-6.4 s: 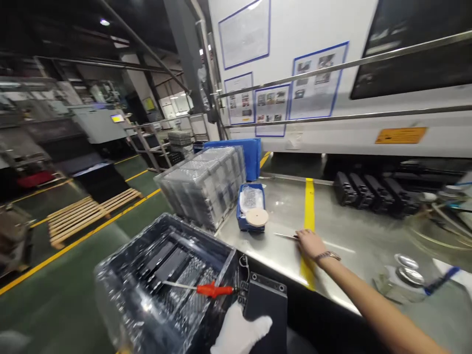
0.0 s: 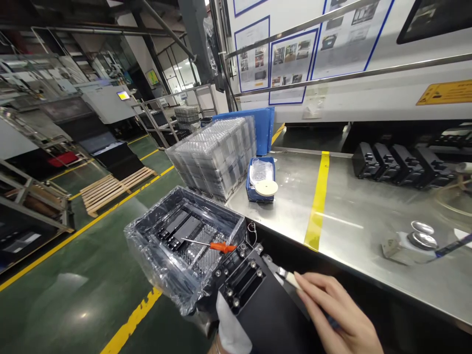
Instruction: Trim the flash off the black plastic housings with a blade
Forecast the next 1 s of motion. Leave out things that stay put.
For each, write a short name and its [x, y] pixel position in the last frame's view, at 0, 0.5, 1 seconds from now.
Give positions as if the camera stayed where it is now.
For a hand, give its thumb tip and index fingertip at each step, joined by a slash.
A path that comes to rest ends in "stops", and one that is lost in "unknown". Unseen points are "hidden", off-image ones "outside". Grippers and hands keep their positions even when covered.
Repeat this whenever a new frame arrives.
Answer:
right hand: [302, 294]/[288, 278] [308, 291]/[291, 278] [317, 288]/[302, 274]

